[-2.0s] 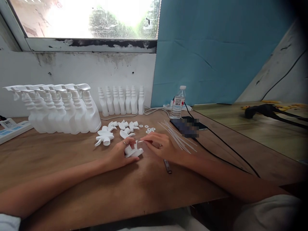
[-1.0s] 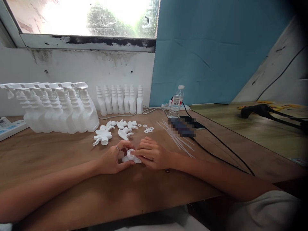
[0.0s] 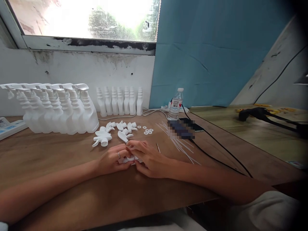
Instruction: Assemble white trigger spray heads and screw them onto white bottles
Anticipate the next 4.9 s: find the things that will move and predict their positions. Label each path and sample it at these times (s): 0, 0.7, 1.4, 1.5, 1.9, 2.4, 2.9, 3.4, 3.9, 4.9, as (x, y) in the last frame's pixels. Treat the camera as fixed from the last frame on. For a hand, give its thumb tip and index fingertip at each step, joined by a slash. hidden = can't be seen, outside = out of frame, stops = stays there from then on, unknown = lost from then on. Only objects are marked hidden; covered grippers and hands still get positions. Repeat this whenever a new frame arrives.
white trigger spray head: (130, 158) (136, 157) (136, 157) (136, 157) (136, 157) (136, 157) (137, 158) (134, 158) (143, 131) (166, 112)
white plastic bottle: (101, 103) (101, 103) (101, 103) (101, 103) (101, 103) (101, 103) (101, 103) (101, 103) (101, 103) (105, 90)
thin translucent dip tube: hidden (179, 144) (165, 118) (160, 118) (157, 121) (158, 123) (152, 120) (151, 125) (143, 87) (172, 65)
left hand: (131, 162)/(130, 160) (132, 161)/(135, 155) (133, 162)/(135, 150) (133, 162)/(136, 151) (133, 162)/(137, 152) (133, 162)/(138, 153) (133, 162)/(137, 154) (133, 162)/(134, 155) (136, 116)/(137, 113) (112, 95)/(109, 85)
right hand: (137, 162)/(127, 154) (172, 141)/(179, 142) (165, 112)/(165, 117) (163, 115)/(161, 118) (156, 126)/(153, 127) (155, 128)/(153, 129) (133, 146)/(134, 148) (131, 148)/(133, 151) (146, 131)/(147, 129) (167, 112)/(169, 109)

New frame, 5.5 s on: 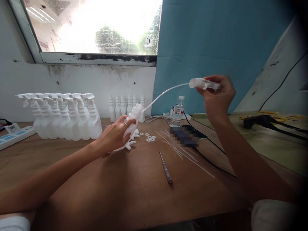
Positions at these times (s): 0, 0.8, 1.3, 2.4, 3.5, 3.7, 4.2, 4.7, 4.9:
white trigger spray head: (204, 84) (209, 76) (161, 107) (150, 111) (144, 109) stops
white plastic bottle: (128, 129) (130, 132) (141, 144) (144, 147) (142, 148) stops
thin translucent dip tube: (164, 93) (167, 87) hidden hidden hidden hidden hidden hidden hidden
left hand: (128, 133)/(134, 124) (130, 138)/(137, 128) (141, 152)/(147, 139) (142, 149)/(142, 142) (140, 103)/(143, 101) (140, 103)/(142, 102) (139, 104)/(141, 103) stops
right hand: (197, 87)/(203, 79) (202, 82)/(208, 70) (165, 111)/(157, 98) (150, 119)/(140, 117) (147, 119)/(136, 118) (146, 120)/(137, 119) (143, 121)/(138, 119) (144, 119)/(138, 119) (145, 118)/(138, 119)

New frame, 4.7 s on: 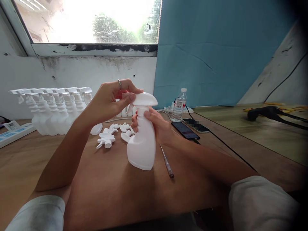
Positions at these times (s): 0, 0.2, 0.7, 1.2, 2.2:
white plastic bottle: (142, 142) (142, 143) (141, 143) (142, 144) (146, 147)
right hand: (144, 113)/(139, 113) (145, 111)/(138, 113) (145, 112)/(139, 116) (141, 115)/(139, 117) (144, 117)/(141, 123)

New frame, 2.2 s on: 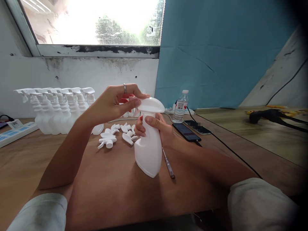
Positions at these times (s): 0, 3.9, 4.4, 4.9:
white trigger spray head: (151, 107) hidden (2, 100) (2, 100)
white plastic bottle: (149, 148) hidden (28, 130) (28, 130)
right hand: (147, 118)/(143, 124) (151, 141)/(151, 145) (150, 140)/(151, 143) (153, 139)/(148, 134)

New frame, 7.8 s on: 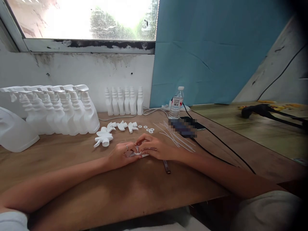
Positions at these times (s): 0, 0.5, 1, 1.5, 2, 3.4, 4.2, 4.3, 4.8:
white trigger spray head: (138, 153) (141, 152) (141, 153) (141, 153) (141, 152) (140, 152) (140, 151) (141, 150) (163, 107)
white plastic bottle: (109, 102) (109, 102) (109, 102) (109, 102) (109, 102) (109, 102) (110, 103) (109, 103) (110, 95)
thin translucent dip tube: hidden (183, 144) (182, 145) (161, 122) (167, 121) (144, 118) (138, 117) (138, 116) (156, 59)
left hand: (140, 157)/(137, 155) (140, 155)/(140, 151) (141, 157)/(138, 152) (141, 159)/(137, 154) (142, 159)/(143, 150) (143, 157)/(142, 153) (113, 103)/(111, 96) (114, 104)/(111, 99) (114, 100)/(113, 92)
right hand: (143, 153)/(140, 155) (163, 132)/(168, 134) (166, 136)/(173, 137) (161, 118)/(159, 115) (154, 144)/(151, 143) (139, 145)/(145, 149) (141, 159)/(138, 149) (144, 158)/(138, 148) (162, 110)/(164, 96)

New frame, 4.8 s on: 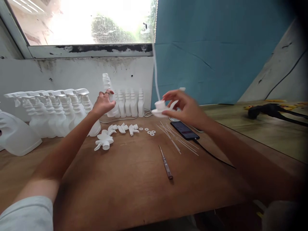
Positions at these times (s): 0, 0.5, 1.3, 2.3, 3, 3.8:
white trigger spray head: (163, 110) (212, 57) (177, 75) (153, 95) (135, 99) (130, 102)
white plastic bottle: (110, 98) (123, 130) (135, 133) (140, 137) (132, 138) (129, 142)
thin translucent dip tube: (154, 61) (169, 81) (159, 92) hidden hidden hidden
left hand: (115, 103)/(113, 94) (119, 137)/(129, 129) (129, 143)/(139, 134) (132, 152)/(140, 142) unknown
right hand: (162, 112)/(164, 98) (219, 54)/(206, 53) (188, 72)/(172, 75) (150, 105)/(148, 76) (136, 107)/(131, 90) (130, 119)/(124, 114)

